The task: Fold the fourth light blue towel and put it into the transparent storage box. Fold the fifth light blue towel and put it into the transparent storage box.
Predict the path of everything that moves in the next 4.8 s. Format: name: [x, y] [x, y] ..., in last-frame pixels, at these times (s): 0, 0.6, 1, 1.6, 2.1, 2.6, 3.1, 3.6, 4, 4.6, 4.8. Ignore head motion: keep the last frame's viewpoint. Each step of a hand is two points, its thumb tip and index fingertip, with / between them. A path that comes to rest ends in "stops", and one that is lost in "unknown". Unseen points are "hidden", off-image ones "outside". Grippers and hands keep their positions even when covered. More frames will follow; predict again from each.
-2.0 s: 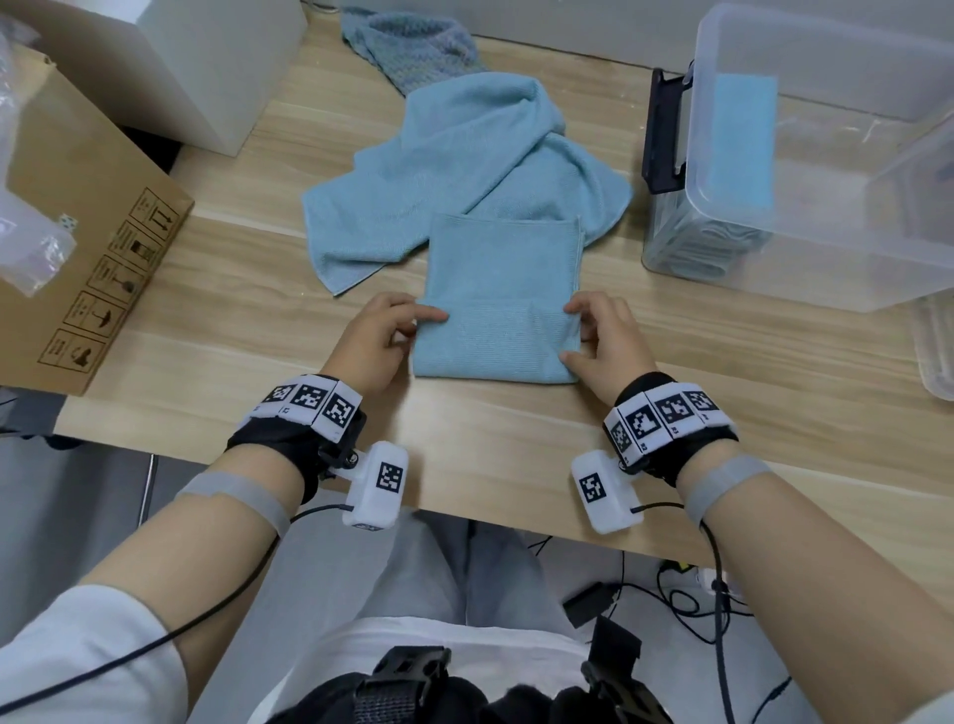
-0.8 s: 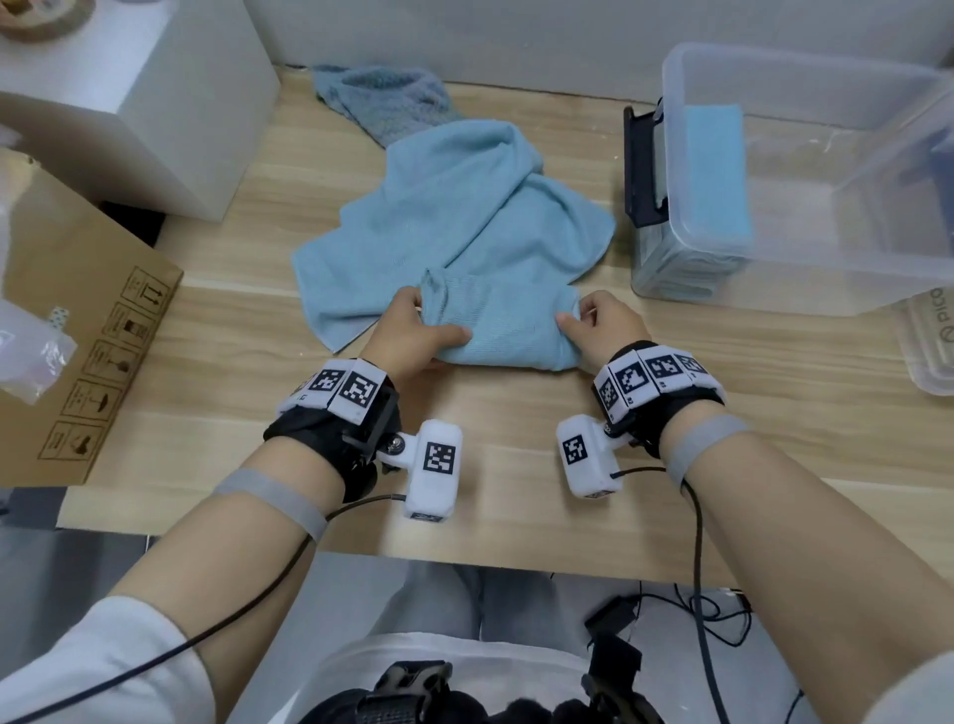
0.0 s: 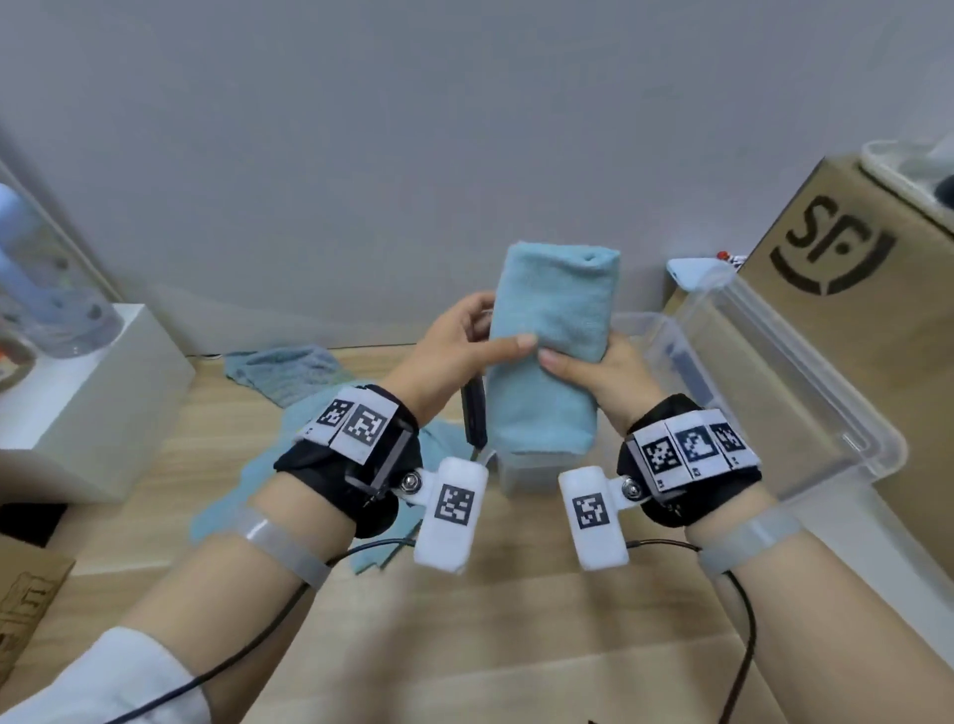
light blue towel: [549, 346] [602, 323] [600, 393] [575, 400] [584, 409] stops
light blue towel: [276, 463] [276, 463] [276, 463] [276, 463] [276, 463] [289, 475] [251, 479] [280, 514] [325, 467] [231, 487] [240, 560]
left hand: [532, 343]/[526, 306] [549, 376]/[548, 357] [498, 392]/[483, 381] [498, 393]/[481, 380] [356, 459]/[346, 447] [243, 569]/[195, 550] [297, 503]/[290, 492] [305, 438]/[294, 391] [264, 435]/[227, 432] [41, 375]/[77, 407] [71, 391]/[95, 416]
right hand: [534, 360]/[537, 330] [598, 321]/[600, 297] [603, 398]/[605, 391] [566, 411]/[583, 407] [410, 392]/[402, 379] [382, 545]/[375, 524] [277, 549]/[293, 493] [297, 426]/[285, 427] [438, 326]/[428, 319] [408, 294]/[405, 306] [389, 302]/[373, 309]

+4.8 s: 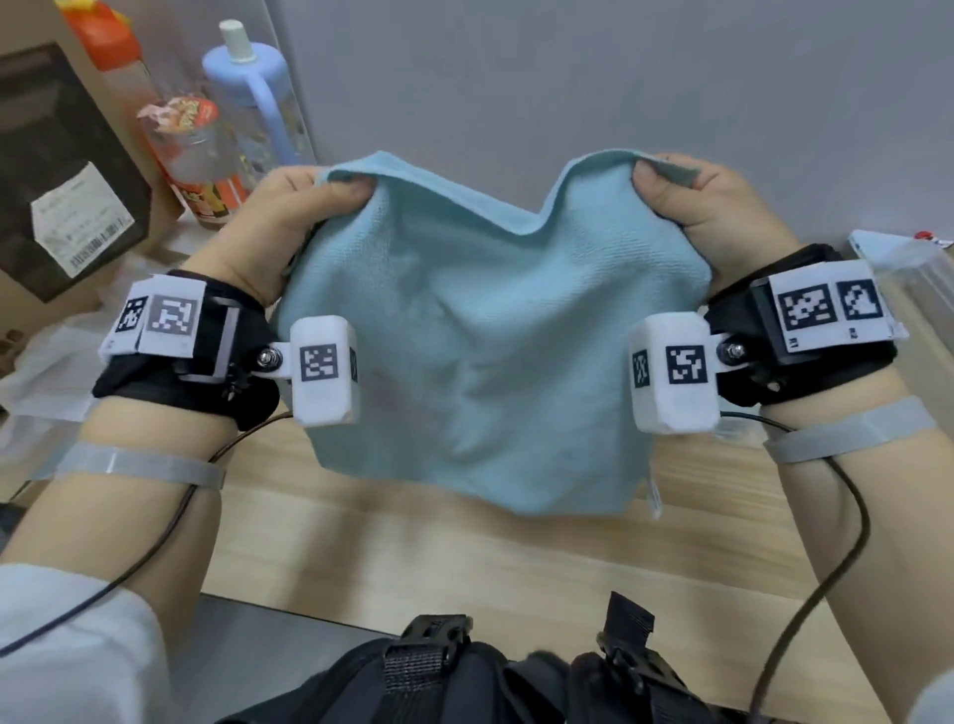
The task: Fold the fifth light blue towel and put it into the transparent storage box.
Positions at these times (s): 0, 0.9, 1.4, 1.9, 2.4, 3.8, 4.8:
light blue towel: [492, 336] [461, 461] [459, 469] [462, 469] [468, 453] [481, 456] [478, 460]
left hand: [377, 190]/[393, 211] [357, 455]/[362, 438] [367, 529]/[378, 504] [374, 430]/[360, 432] [370, 386]/[369, 390] [369, 443]/[372, 445] [450, 423]/[458, 414]
right hand: [630, 168]/[618, 169] [580, 459]/[565, 447] [593, 527]/[573, 519] [568, 455]/[579, 447] [584, 421]/[582, 430] [591, 465]/[590, 469] [577, 480]/[591, 460]

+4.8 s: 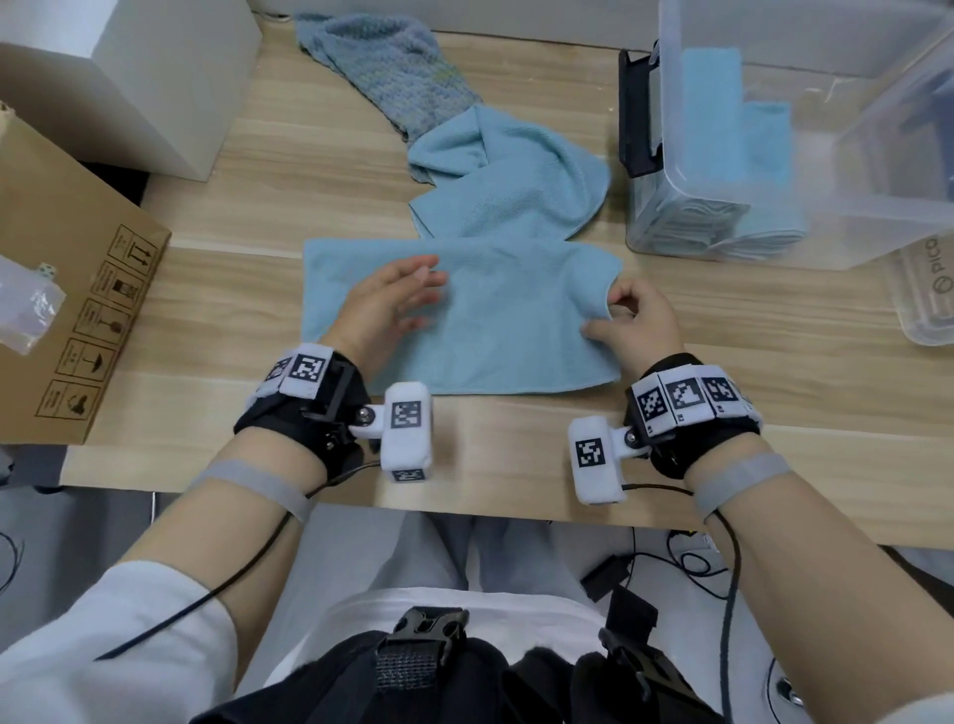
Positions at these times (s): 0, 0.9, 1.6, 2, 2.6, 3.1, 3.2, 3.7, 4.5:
light blue towel: [465, 316] [427, 300] [428, 312] [388, 307] [382, 309] [301, 305] [306, 305] [363, 230] [845, 93]
left hand: [424, 274]/[433, 260] [492, 291]/[511, 295] [459, 265]/[480, 267] [407, 254]/[440, 267] [377, 284]/[383, 276] [287, 282]/[282, 283] [298, 293]/[292, 282] [384, 222]/[394, 196] [684, 111]/[664, 94]
right hand: [588, 329]/[607, 304] [519, 255]/[519, 245] [503, 306]/[513, 308] [419, 323]/[417, 307] [421, 305]/[440, 301] [331, 299]/[322, 271] [342, 300]/[341, 270] [402, 236]/[401, 183] [833, 103]/[817, 59]

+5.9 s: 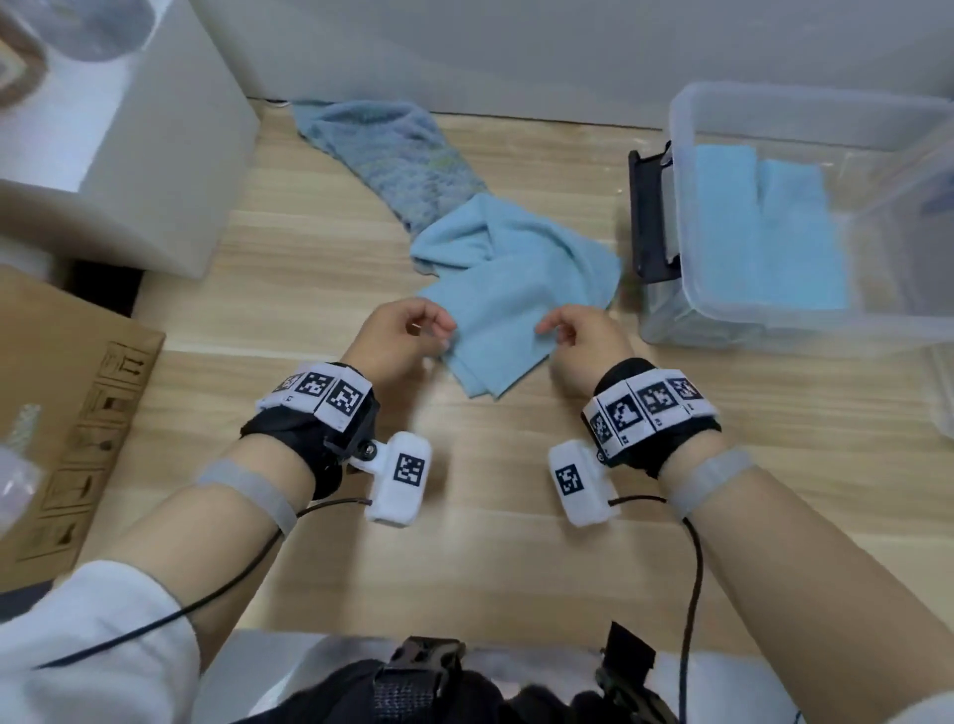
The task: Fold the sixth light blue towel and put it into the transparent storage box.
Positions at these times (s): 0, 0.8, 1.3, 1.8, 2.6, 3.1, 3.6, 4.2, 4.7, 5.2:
light blue towel: [511, 288] [484, 277] [483, 296] [488, 324] [530, 349] [553, 372] [543, 355] [561, 210] [506, 339] [491, 83]
left hand: [441, 345]/[451, 325] [480, 300]/[461, 295] [440, 209]/[441, 214] [492, 210]/[516, 199] [553, 197]/[598, 265] [578, 247]/[637, 267] [484, 145]/[575, 175] outside/[368, 49] outside/[369, 53] outside
right hand: [565, 351]/[533, 333] [505, 294]/[508, 294] [583, 198]/[583, 254] [515, 240]/[543, 236] [583, 260]/[588, 299] [678, 255]/[669, 226] [664, 281]/[683, 273] outside outside outside

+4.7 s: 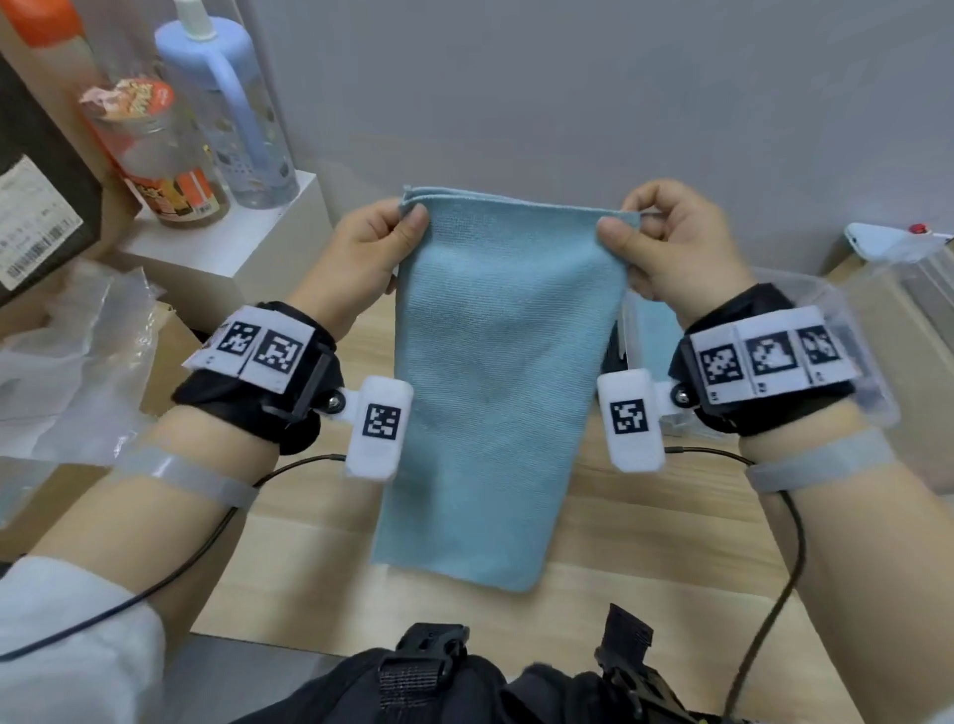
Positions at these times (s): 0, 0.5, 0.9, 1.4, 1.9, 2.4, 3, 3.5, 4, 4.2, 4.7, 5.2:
light blue towel: [499, 381] [493, 244] [470, 432] [469, 434] [471, 430] [474, 419] [474, 422] [476, 414] [471, 446] [471, 445] [474, 458] [461, 436]
left hand: [425, 204]/[447, 227] [389, 204]/[417, 205] [421, 495]/[414, 522] [408, 483]/[402, 502] [384, 490]/[419, 483] [407, 475]/[411, 481] [398, 457]/[412, 456] [423, 453]/[435, 441] [422, 416]/[404, 442] [430, 425]/[406, 408] [459, 455]/[461, 416] [469, 449]/[474, 421]
right hand: [603, 218]/[629, 216] [593, 212]/[618, 199] [532, 508]/[540, 502] [523, 482]/[530, 484] [555, 517]/[514, 507] [524, 472]/[520, 464] [544, 456]/[539, 438] [530, 468]/[520, 447] [531, 441]/[543, 470] [526, 441]/[538, 466] [505, 445]/[523, 442] [499, 422]/[519, 396]

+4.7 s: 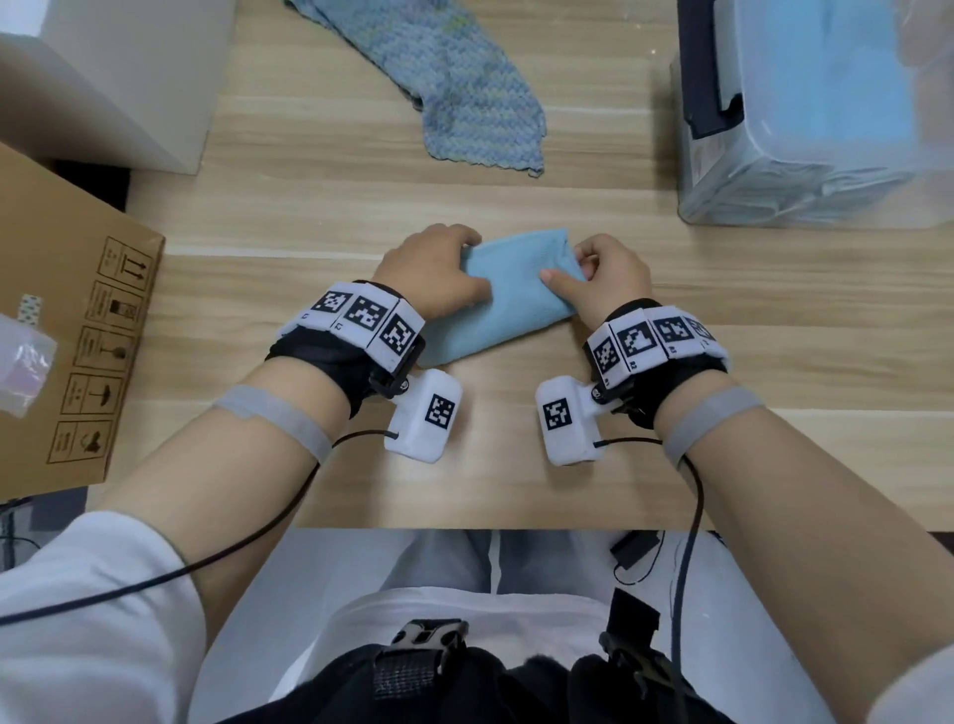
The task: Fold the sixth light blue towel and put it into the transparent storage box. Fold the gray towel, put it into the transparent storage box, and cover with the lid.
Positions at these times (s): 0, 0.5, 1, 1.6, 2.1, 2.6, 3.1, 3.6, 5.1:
light blue towel: [504, 293] [487, 267] [802, 33] [905, 34] [933, 3] [885, 60] [928, 3] stops
gray patterned towel: [455, 82] [455, 82] [455, 82] [455, 82] [455, 82] [455, 82] [455, 82] [431, 55] [559, 137]
left hand: [484, 292]/[478, 238] [501, 284]/[500, 242] [762, 26]/[758, 15] [768, 46]/[745, 24] [769, 45]/[751, 19] [767, 47]/[748, 21] [698, 58]/[695, 28] [430, 164]/[436, 132] [383, 110]/[395, 94]
right hand: [542, 270]/[566, 262] [536, 239]/[563, 194] [789, 34]/outside [898, 28]/[874, 30] [904, 36]/[876, 29] [856, 69]/[853, 100] outside [527, 173]/[520, 143] outside

